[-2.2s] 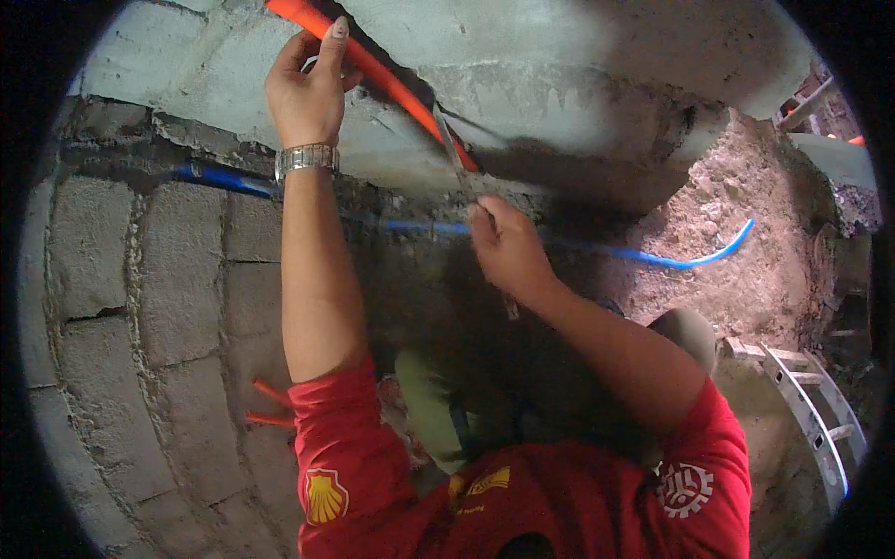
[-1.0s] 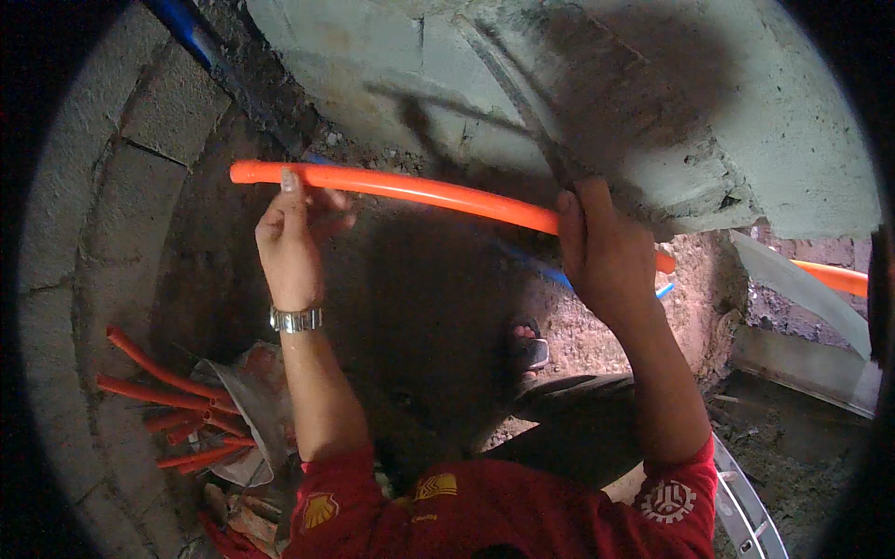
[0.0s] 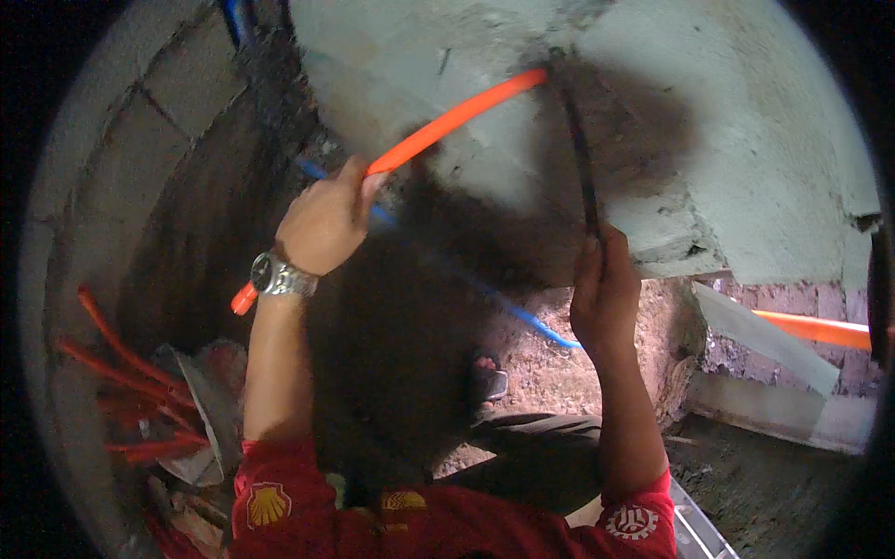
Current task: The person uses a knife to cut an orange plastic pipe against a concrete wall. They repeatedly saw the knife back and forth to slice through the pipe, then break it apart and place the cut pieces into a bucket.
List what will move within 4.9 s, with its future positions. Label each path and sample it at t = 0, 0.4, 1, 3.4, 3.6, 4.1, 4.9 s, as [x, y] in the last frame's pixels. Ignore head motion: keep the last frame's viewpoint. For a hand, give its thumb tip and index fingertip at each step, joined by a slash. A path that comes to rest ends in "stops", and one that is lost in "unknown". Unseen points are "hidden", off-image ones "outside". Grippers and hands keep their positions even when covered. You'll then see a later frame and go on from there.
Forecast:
orange plastic pipe with flared end: [394, 158] [401, 180] [405, 178] [416, 192] [414, 185] [409, 191] [382, 191]
long thin-bladed knife: [587, 189] [468, 196] [453, 205] [445, 193] [420, 162] [423, 171] [443, 210]
left hand: [381, 179]/[362, 177] [402, 196]/[387, 189] [405, 178]/[395, 185] [411, 206]/[397, 209] [420, 201]/[398, 207] [413, 199]/[391, 201] [388, 201]/[369, 208]
right hand: [590, 245]/[592, 227] [501, 252]/[501, 222] [474, 264]/[480, 251] [455, 245]/[457, 210] [454, 230]/[456, 200] [445, 220]/[449, 196] [472, 265]/[475, 248]

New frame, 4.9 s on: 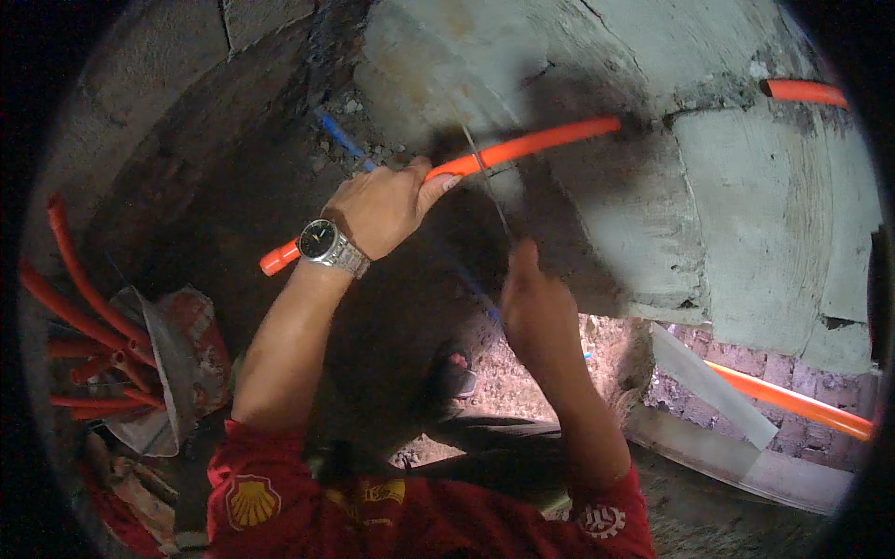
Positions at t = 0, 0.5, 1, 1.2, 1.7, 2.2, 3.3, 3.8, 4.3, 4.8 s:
long thin-bladed knife: [499, 210] [512, 212] [498, 147] [505, 212] [502, 180] [482, 165] [483, 162] [485, 214] [490, 196] [477, 154]
right hand: [514, 270]/[520, 255] [517, 263]/[523, 246] [499, 208]/[509, 187] [505, 264]/[516, 235] [514, 242]/[515, 211] [493, 226]/[502, 202] [489, 216]/[496, 195] [500, 267]/[505, 245] [502, 255]/[506, 232] [492, 214]/[497, 194]

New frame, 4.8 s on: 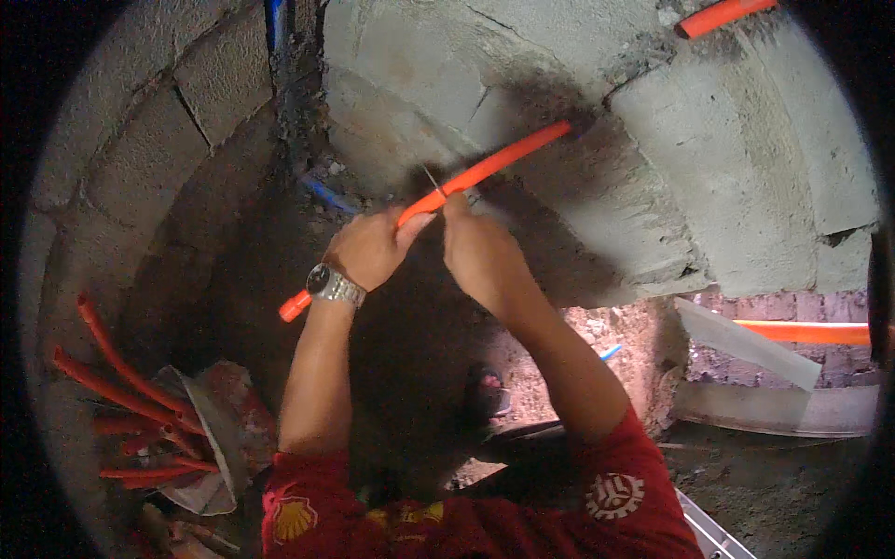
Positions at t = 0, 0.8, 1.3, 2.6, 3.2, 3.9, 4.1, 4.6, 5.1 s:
long thin-bladed knife: [441, 191] [454, 204] [467, 250] [446, 201] [461, 214] [464, 217] [483, 246] [459, 207] [450, 202]
left hand: [429, 222]/[401, 232] [429, 222]/[404, 226] [422, 224]/[399, 228] [431, 226]/[404, 223] [437, 231]/[413, 227] [433, 220]/[411, 217] [429, 219]/[407, 214] [438, 223]/[416, 215] [431, 219]/[408, 217]
right hand: [468, 242]/[468, 221] [469, 254]/[472, 241] [483, 291]/[485, 274] [463, 246]/[466, 228] [470, 253]/[479, 245] [481, 270]/[489, 260] [496, 291]/[505, 285] [478, 257]/[483, 245] [472, 255]/[476, 241]

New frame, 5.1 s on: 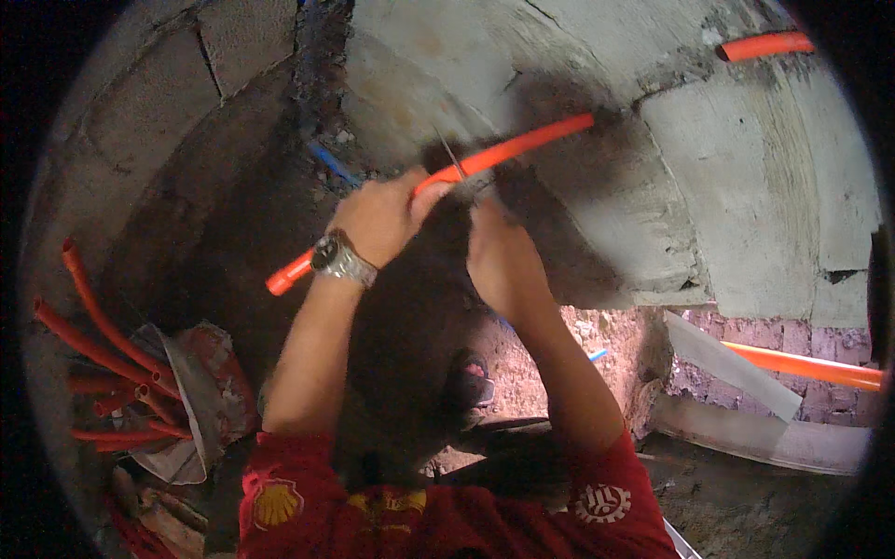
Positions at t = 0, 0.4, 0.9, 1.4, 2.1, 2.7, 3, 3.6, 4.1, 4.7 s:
orange plastic pipe with flared end: [432, 183] [435, 183] [436, 186] [448, 173] [444, 183] [437, 181] [445, 180] [444, 184] stops
long thin-bladed knife: [464, 177] [471, 195] [487, 212] [470, 169] [492, 231] [506, 237] [512, 222] [496, 224] stops
right hand: [479, 234]/[485, 221] [485, 244]/[490, 238] [493, 250]/[497, 239] [480, 218]/[486, 215] [502, 274]/[511, 271] [525, 289]/[530, 277] [525, 277]/[529, 268] [510, 274]/[517, 265] [509, 275]/[514, 264] [507, 276]/[513, 258]

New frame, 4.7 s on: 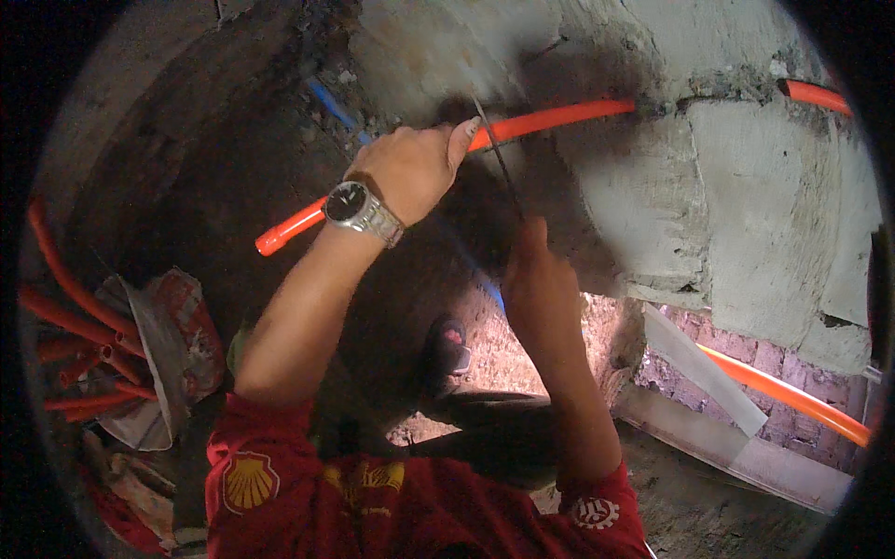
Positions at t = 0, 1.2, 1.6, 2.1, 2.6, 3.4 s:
orange plastic pipe with flared end: [457, 144] [456, 138] [458, 137] [444, 134] [444, 130] [456, 127]
long thin-bladed knife: [510, 189] [495, 157] [484, 129] [480, 157] [490, 184] [506, 180]
left hand: [469, 127]/[437, 149] [454, 108]/[417, 149] [454, 107]/[417, 148] [445, 101]/[411, 140] [442, 99]/[407, 134] [470, 119]/[435, 132]
right hand: [514, 249]/[523, 230] [494, 217]/[502, 193] [490, 205]/[496, 183] [482, 216]/[493, 199] [499, 242]/[505, 224] [519, 245]/[526, 228]

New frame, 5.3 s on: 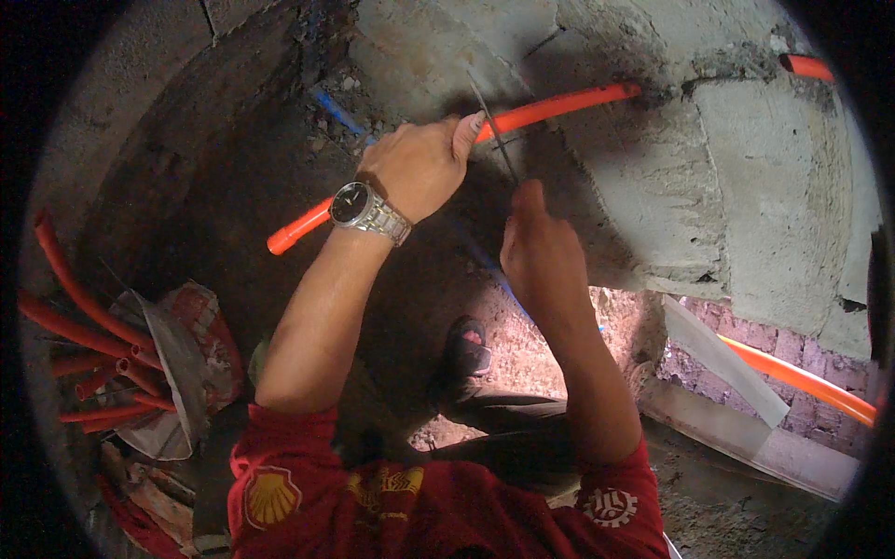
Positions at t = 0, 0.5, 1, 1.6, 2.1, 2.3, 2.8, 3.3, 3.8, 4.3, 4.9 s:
long thin-bladed knife: [505, 155] [494, 126] [492, 145] [490, 125] [485, 148] [493, 134] [487, 170] [499, 161] [486, 117] [497, 170] [480, 124]
left hand: [477, 120]/[454, 140] [469, 110]/[436, 154] [461, 106]/[426, 149] [466, 110]/[431, 154] [452, 102]/[421, 144] [454, 106]/[423, 147] [448, 101]/[417, 143] [453, 101]/[420, 145] [458, 104]/[428, 147] [451, 105]/[422, 147] [447, 99]/[422, 136]
right hand: [513, 215]/[524, 202] [505, 194]/[517, 172] [504, 210]/[509, 188] [495, 190]/[507, 161] [498, 209]/[505, 191] [493, 203]/[502, 178] [506, 227]/[511, 207] [507, 215]/[513, 198] [494, 172]/[502, 152] [503, 223]/[511, 203] [493, 192]/[499, 177]

